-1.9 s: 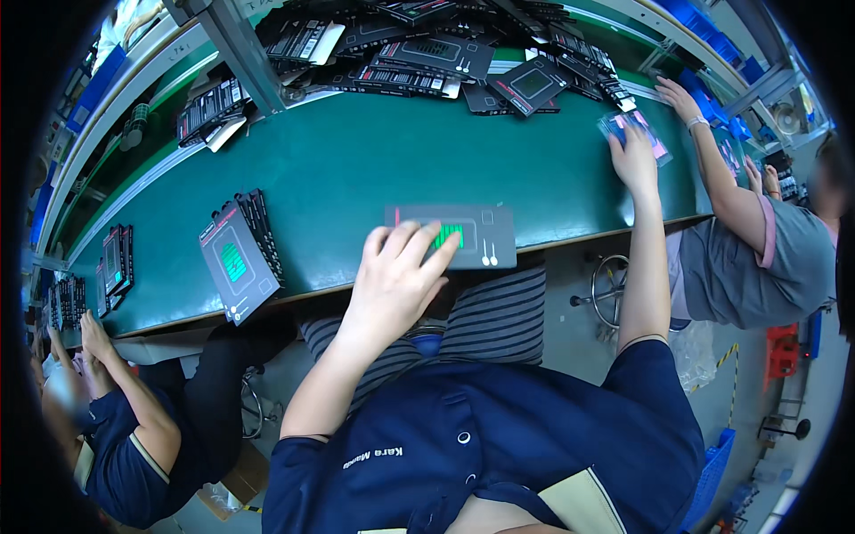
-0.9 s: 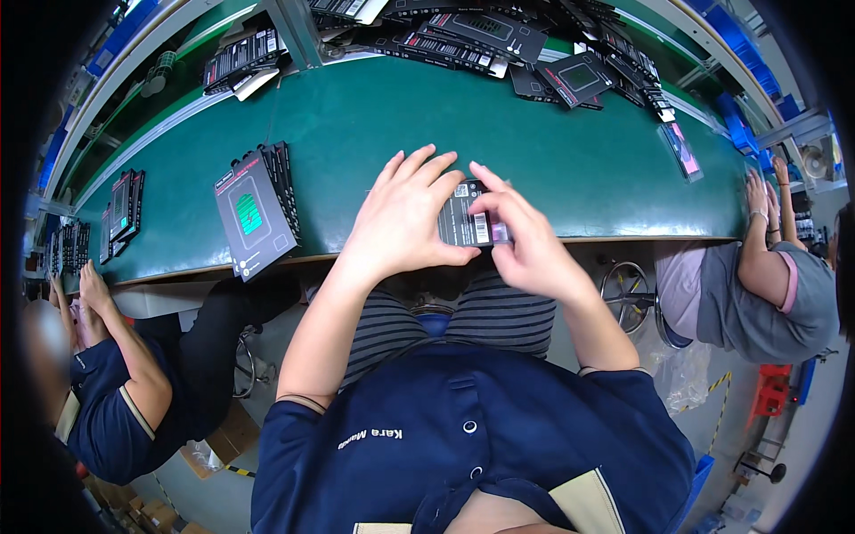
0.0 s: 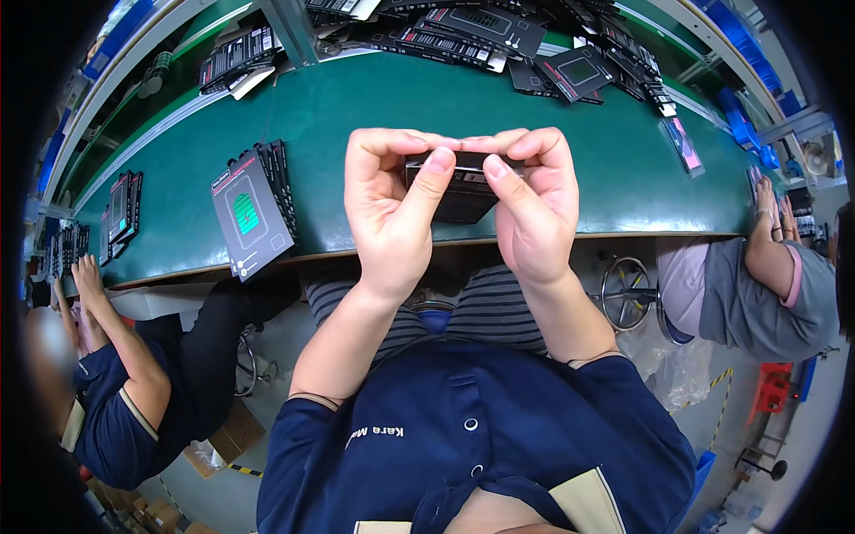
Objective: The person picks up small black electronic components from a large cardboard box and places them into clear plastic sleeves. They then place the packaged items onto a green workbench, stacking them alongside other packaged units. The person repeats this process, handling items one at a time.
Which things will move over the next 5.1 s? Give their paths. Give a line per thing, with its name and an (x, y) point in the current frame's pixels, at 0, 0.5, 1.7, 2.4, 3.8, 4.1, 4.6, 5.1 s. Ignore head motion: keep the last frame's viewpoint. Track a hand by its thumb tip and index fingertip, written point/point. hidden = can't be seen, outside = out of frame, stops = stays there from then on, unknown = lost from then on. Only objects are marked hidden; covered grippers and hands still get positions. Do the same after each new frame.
black retail box with green window: (458, 183) (408, 183) (245, 215) (245, 215) hidden hidden hidden hidden
black retail box with green window: (577, 72) (577, 72) (441, 199) (440, 205) (244, 200) (237, 209) stops
black retail box with green window: (536, 80) (536, 80) (536, 80) (536, 80) (536, 80) (507, 140) (453, 210) (470, 192)
pink and blue item in clear sleeve: (683, 144) (683, 144) (637, 146) hidden hidden hidden hidden hidden
pink and blue item in clear sleeve: hidden hidden (677, 140) (677, 140) (677, 140) (677, 140) (632, 141) (556, 151)
left hand: (448, 157)/(414, 146) (375, 201)/(330, 139) (438, 208)/(423, 163) (457, 236)/(451, 154) (241, 212)/(193, 186) (360, 193)/(334, 152) (502, 266)/(533, 250) (457, 228)/(455, 173)
right hand: (489, 167)/(503, 151) (424, 265)/(432, 257) (608, 164)/(627, 152) (497, 240)/(456, 192) (484, 157)/(500, 124) (507, 180)/(525, 141) (600, 155)/(619, 153) (546, 181)/(571, 141)

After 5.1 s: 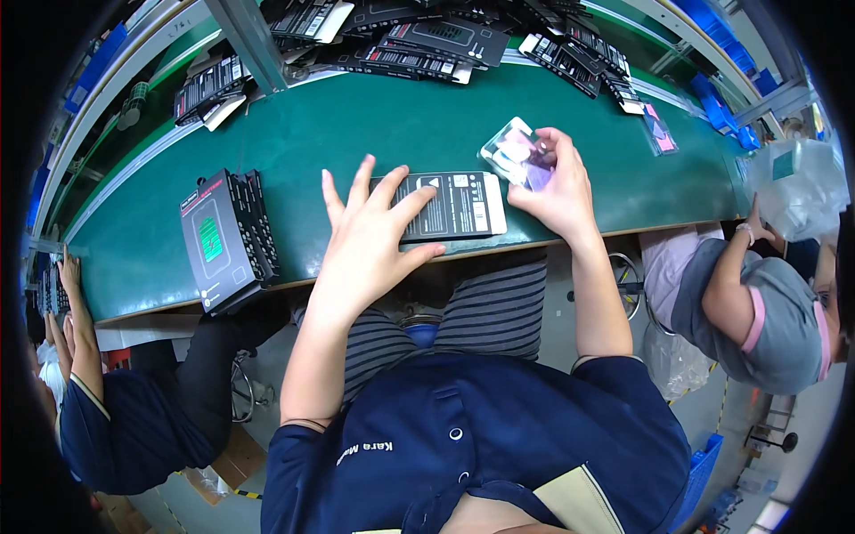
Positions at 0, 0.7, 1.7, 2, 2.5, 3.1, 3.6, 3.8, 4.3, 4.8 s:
black retail box with green window: (434, 207) (454, 221) (421, 215) (394, 212) (206, 224) (206, 224) (206, 224) (206, 224) hidden hidden
black retail box with green window: (561, 64) (561, 64) (561, 64) (561, 64) (555, 64) (469, 198) (390, 187) (410, 222) (406, 211) (395, 184)
pink and blue item in clear sleeve: (657, 129) (657, 129) (657, 129) (657, 129) (657, 129) (651, 121) (524, 183) (503, 170) (494, 207) (445, 167)
left hand: (428, 244)/(420, 189) (458, 255)/(462, 181) (403, 199)/(382, 198) (358, 208)/(330, 162) (228, 237)/(191, 211) (460, 266)/(472, 229) (399, 222)/(377, 181) (413, 251)/(407, 207) (421, 246)/(404, 176) (423, 220)/(368, 130)
right hand: (514, 188)/(538, 144) (453, 248)/(454, 153) (417, 218)/(444, 183) (413, 290)/(427, 280) (538, 104)/(566, 82) (643, 132)/(652, 127) (529, 208)/(551, 190) (511, 201)/(530, 177) (500, 233)/(502, 202) (468, 186)/(458, 134)

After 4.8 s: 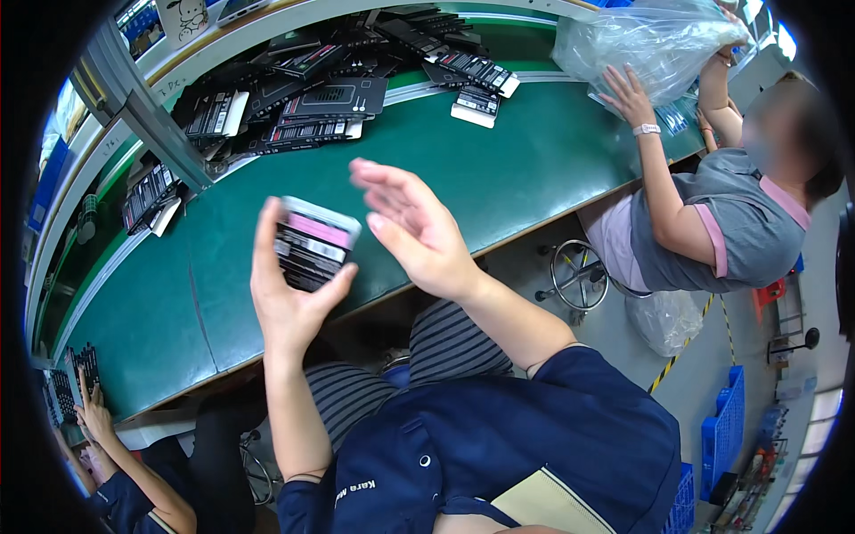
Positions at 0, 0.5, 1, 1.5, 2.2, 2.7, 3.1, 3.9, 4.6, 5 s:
black retail box with green window: (311, 248) (301, 264) (304, 282) (306, 298) (138, 329) (101, 352) (101, 352) (101, 352) (101, 352) hidden
left hand: (350, 271)/(282, 208) (366, 270)/(275, 243) (284, 271)/(262, 268) (263, 292)/(247, 260) (139, 345)/(128, 349) (281, 501)/(251, 502) outside (358, 533)/outside outside outside
right hand: (374, 231)/(351, 189) (346, 244)/(325, 218) (328, 250)/(333, 236) (324, 336)/(337, 332) (336, 298)/(343, 299) (331, 358)/(327, 355) (294, 319)/(298, 319) (295, 247)/(269, 267) (315, 250)/(299, 265) (316, 245)/(302, 254)

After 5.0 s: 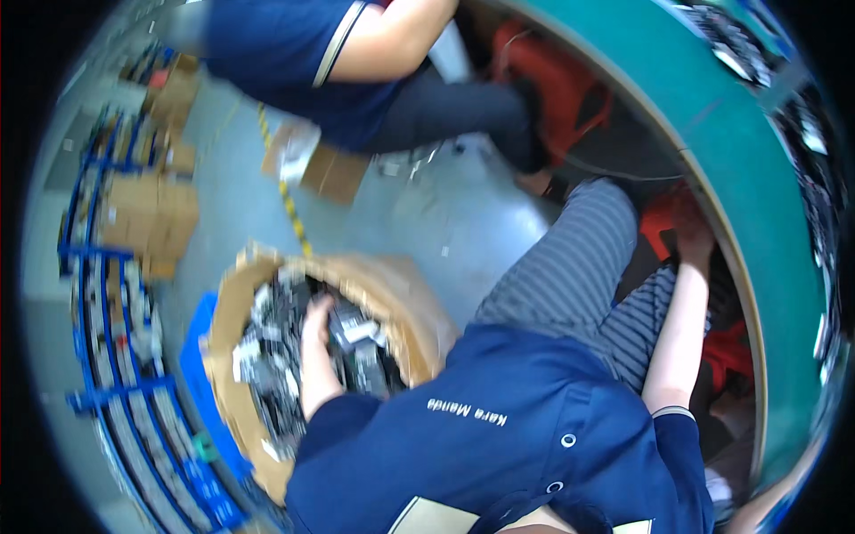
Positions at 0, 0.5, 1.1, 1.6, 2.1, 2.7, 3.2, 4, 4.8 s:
bunch of black retail boxes: hidden hidden hidden hidden hidden (343, 362) (215, 307) (819, 214) hidden
left hand: (336, 298)/(330, 292) (388, 353)/(377, 332) (371, 352)/(362, 339) (381, 346)/(371, 338) (386, 352)/(380, 348) (349, 327)/(335, 323) (200, 300)/(168, 316) (795, 251)/(834, 273) (284, 300)/(270, 308)
right hand: (708, 208)/(695, 191) (710, 194)/(696, 191) (593, 357)/(600, 342) (594, 322)/(607, 322) (618, 258)/(622, 266) (617, 265)/(622, 270) (615, 272)/(621, 274) (607, 281)/(609, 281) (741, 192)/(723, 173)

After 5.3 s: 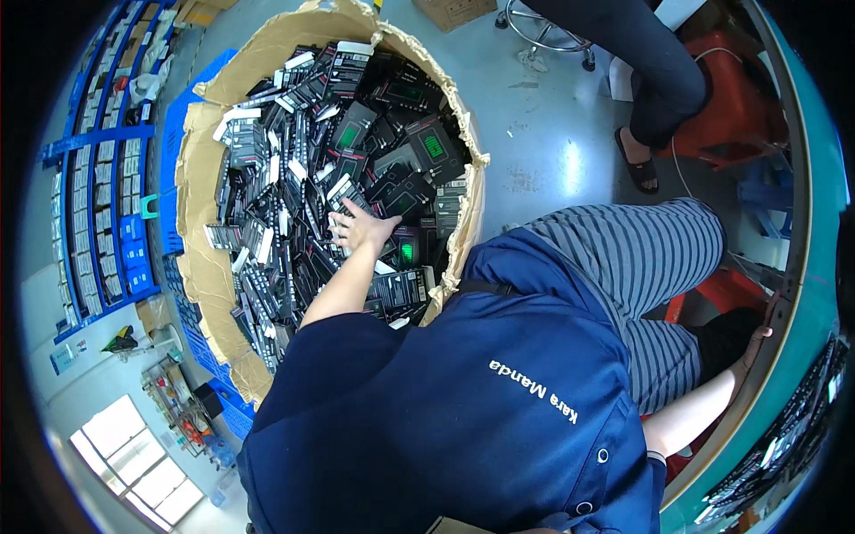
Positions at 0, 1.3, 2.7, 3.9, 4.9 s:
left hand: (394, 217)/(338, 198) (381, 225)/(342, 204) (403, 203)/(392, 148) (419, 242)/(392, 190) (451, 182)/(449, 166)

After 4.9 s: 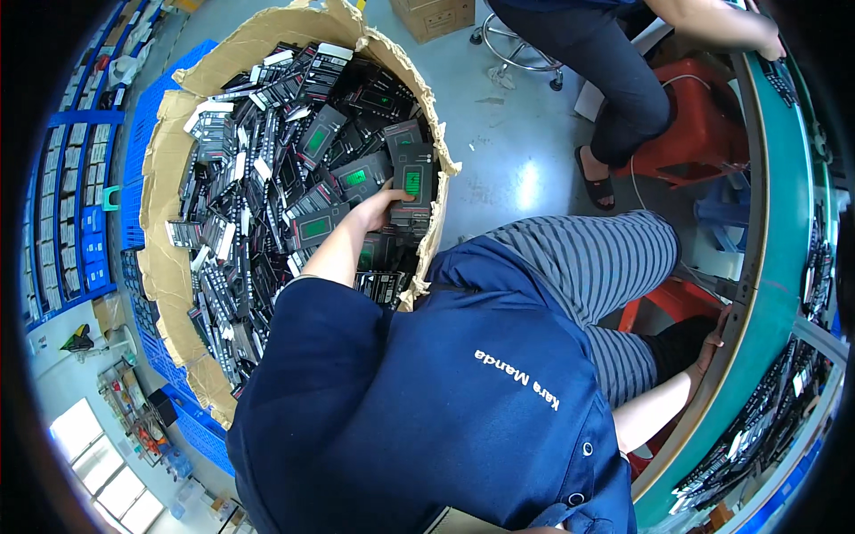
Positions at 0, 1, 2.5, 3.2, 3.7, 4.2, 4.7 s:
bunch of black retail boxes: (412, 180) (414, 184) (407, 245) (332, 117) (215, 19) hidden (783, 422)
left hand: (413, 194)/(411, 177) (417, 193)/(402, 170) (401, 262)/(401, 239) (342, 137)/(304, 110) (209, 25)/(210, 8) (801, 301)/(825, 250) (781, 403)/(785, 437)

